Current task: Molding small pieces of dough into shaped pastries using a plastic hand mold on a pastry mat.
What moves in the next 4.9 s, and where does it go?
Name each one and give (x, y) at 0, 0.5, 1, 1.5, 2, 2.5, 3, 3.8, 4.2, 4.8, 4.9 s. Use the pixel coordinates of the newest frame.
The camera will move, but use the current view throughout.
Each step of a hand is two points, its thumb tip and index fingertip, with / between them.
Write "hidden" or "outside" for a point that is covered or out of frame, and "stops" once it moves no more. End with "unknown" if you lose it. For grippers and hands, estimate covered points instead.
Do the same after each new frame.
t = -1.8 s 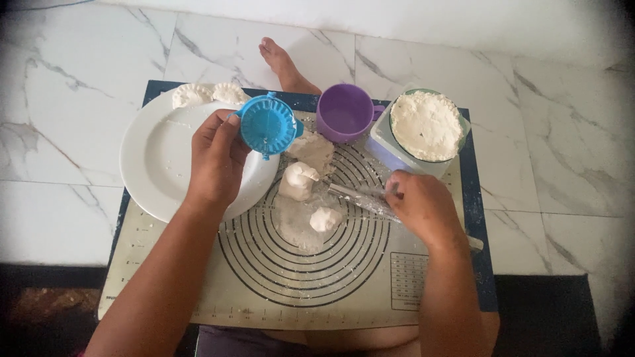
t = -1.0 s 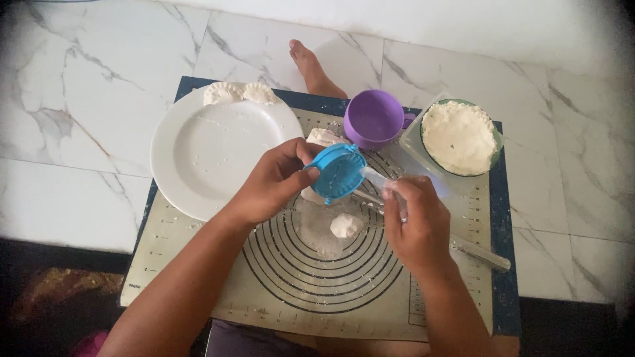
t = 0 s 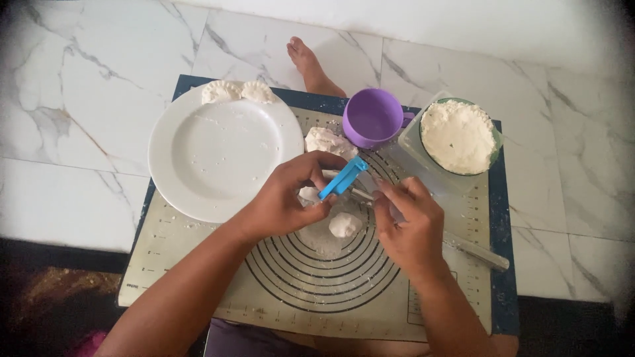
blue plastic dumpling mold: (343, 178) (346, 168) (351, 177) (350, 177) (303, 236) (274, 262) (295, 282) stops
translucent plastic scraper: (382, 190) (375, 196) (368, 204) (354, 209) (457, 225) (505, 238) outside outside (555, 202) (484, 188) (490, 183)
metal tube rolling pin: (429, 226) (429, 226) (429, 226) (429, 226) (429, 226) (447, 230) (555, 237) (548, 257) (522, 242) (550, 256) (552, 258)
left hand: (335, 202)/(330, 191) (336, 191)/(327, 183) (328, 189)/(326, 182) (332, 191)/(325, 185) (286, 209)/(286, 226) (263, 226)/(261, 220) (362, 234)/(361, 200) (486, 210)/(501, 160) (479, 194)/(484, 138) (518, 170)/(537, 126) (526, 165)/(541, 131)
right hand: (378, 191)/(374, 187) (377, 199)/(370, 191) (372, 205)/(365, 198) (367, 208)/(355, 210) (448, 245)/(459, 218) (498, 257)/(500, 227) (602, 217)/outside (540, 211)/(626, 127) (541, 211)/(554, 190) (515, 194)/(510, 183) (516, 180)/(511, 176)

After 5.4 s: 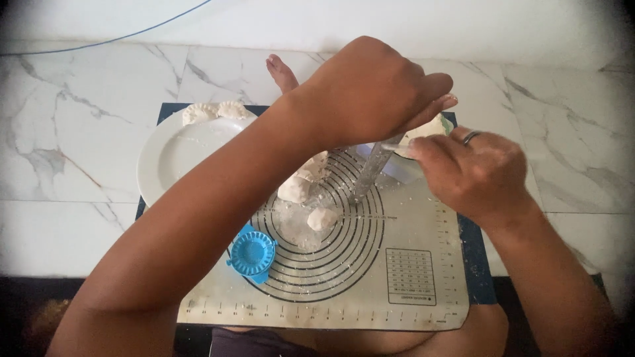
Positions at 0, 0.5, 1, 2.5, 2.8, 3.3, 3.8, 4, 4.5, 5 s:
translucent plastic scraper: (400, 149) (392, 152) (388, 167) (414, 201) (384, 174) (397, 158) (466, 149) (427, 182) (391, 166) (452, 149)
left hand: (447, 99)/(413, 95) (449, 92)/(417, 90) (456, 101)/(421, 99) (466, 91)/(424, 96) (456, 83)/(416, 91) (456, 82)/(411, 90) (451, 73)/(402, 93) (455, 72)/(408, 89) (452, 73)/(405, 90) (446, 73)/(404, 86)
right hand: (438, 128)/(425, 141) (412, 129)/(418, 143) (399, 152)/(409, 154) (382, 197)/(379, 188) (397, 162)/(394, 164) (409, 145)/(413, 158) (418, 119)/(427, 137) (390, 179)/(387, 177) (399, 159)/(399, 160) (400, 141)/(416, 158)

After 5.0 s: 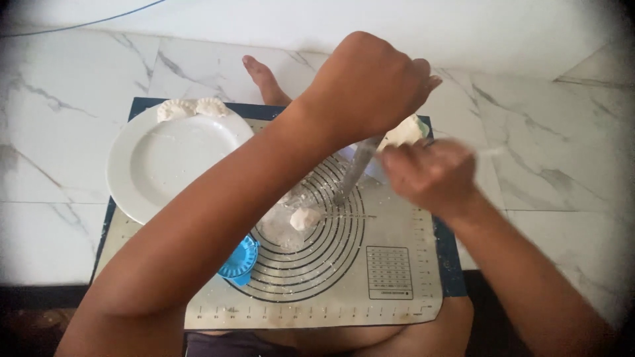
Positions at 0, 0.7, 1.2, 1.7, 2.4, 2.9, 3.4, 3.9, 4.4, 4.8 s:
translucent plastic scraper: (437, 150) (396, 190) (408, 183) (415, 179) (434, 169) (423, 172) (414, 178) (411, 172) (401, 185) (392, 195)
left hand: (432, 76)/(391, 87) (452, 91)/(413, 96) (455, 97)/(412, 101) (455, 103)/(415, 103) (446, 102)/(415, 99) (442, 101)/(413, 99) (441, 95)/(409, 101) (430, 91)/(399, 98) (437, 98)/(405, 107) (435, 93)/(405, 104)
right hand: (387, 141)/(402, 158) (366, 188)/(369, 191) (383, 178)/(386, 188) (380, 173)/(385, 177) (394, 154)/(389, 153) (378, 163)/(393, 169) (369, 170)/(373, 171) (374, 163)/(383, 176) (368, 179)/(374, 184) (367, 196)/(369, 199)

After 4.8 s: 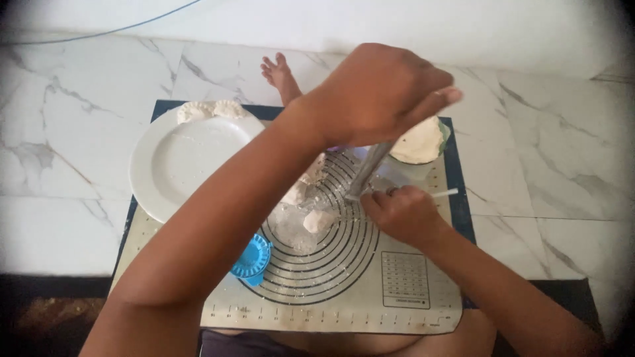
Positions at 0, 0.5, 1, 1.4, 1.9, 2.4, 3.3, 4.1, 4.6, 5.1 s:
translucent plastic scraper: (402, 195) (397, 199) (396, 194) (440, 150) (453, 129) (441, 139) (412, 176) (415, 172) (426, 160) (420, 156)
left hand: (448, 91)/(416, 102) (450, 87)/(419, 95) (441, 99)/(422, 98) (424, 97)/(400, 95) (410, 94)/(399, 87) (419, 93)/(403, 94) (429, 108)/(417, 110) (421, 113)/(405, 117) (423, 113)/(411, 121) (410, 107)/(419, 114)
right hand: (376, 196)/(378, 198) (367, 201)/(367, 197) (367, 195)/(366, 196) (407, 136)/(416, 158) (422, 113)/(423, 140) (401, 125)/(413, 145) (379, 168)/(371, 167) (367, 167)/(376, 164) (381, 152)/(412, 168) (384, 149)/(396, 162)

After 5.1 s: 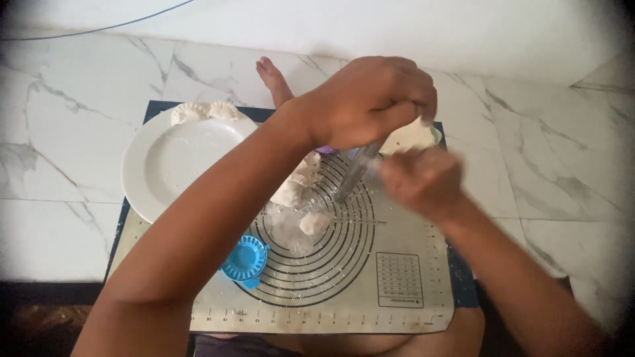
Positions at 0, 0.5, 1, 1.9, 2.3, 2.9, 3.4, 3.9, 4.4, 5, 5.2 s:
translucent plastic scraper: (417, 161) (413, 159) (399, 182) (392, 193) (392, 196) (395, 199) (400, 202) (411, 201) (449, 166) (399, 204) (416, 195)
metal tube rolling pin: (364, 157) (359, 152) (363, 150) (368, 152) (368, 152) (368, 151) (370, 161) (375, 157) (378, 165) (380, 170) (379, 172)
left hand: (409, 112)/(417, 120) (395, 102)/(431, 94) (399, 102)/(423, 101) (410, 106)/(427, 108) (407, 102)/(424, 103) (414, 109)/(403, 116) (430, 106)/(430, 127) (442, 77)/(411, 127) (470, 56)/(445, 108) (472, 66)/(457, 113) (480, 56)/(463, 109)
right hand: (381, 154)/(393, 166) (381, 149)/(392, 159) (357, 178)/(367, 177) (355, 188)/(357, 185) (360, 194)/(364, 196) (365, 198)/(368, 197) (370, 196)/(378, 200) (385, 193)/(388, 193) (417, 145)/(416, 155) (369, 202)/(365, 193) (395, 183)/(394, 188)

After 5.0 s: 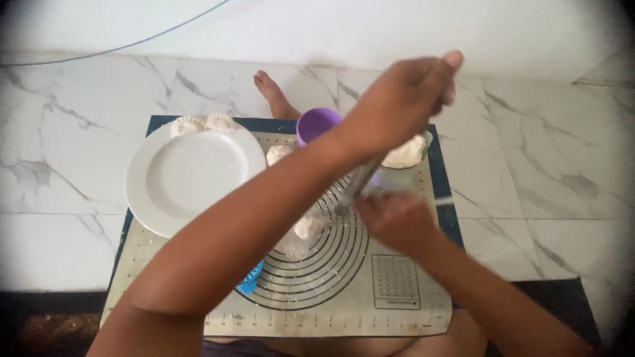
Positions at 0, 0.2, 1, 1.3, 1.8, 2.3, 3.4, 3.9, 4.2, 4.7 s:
translucent plastic scraper: (397, 201) (412, 191) (394, 209) (412, 182) (405, 189) (407, 190) (393, 196) (398, 200) (419, 163) (414, 169)
metal tube rolling pin: (370, 167) (368, 168) (365, 173) (363, 173) (363, 172) (366, 163) (374, 154) (372, 151) (374, 148) (368, 151)
left hand: (453, 60)/(445, 107) (459, 49)/(449, 103) (440, 48)/(439, 93) (442, 46)/(434, 92) (438, 45)/(423, 88) (436, 46)/(424, 92) (464, 61)/(444, 108) (455, 60)/(429, 102) (458, 55)/(429, 99) (455, 60)/(426, 100)
right hand: (367, 201)/(363, 192) (391, 180)/(391, 186) (363, 209)/(361, 206) (389, 166)/(395, 176) (380, 178)/(386, 193) (371, 179)/(384, 191) (366, 200)/(364, 195) (369, 201)/(373, 203) (392, 149)/(404, 172) (389, 161)/(396, 174)

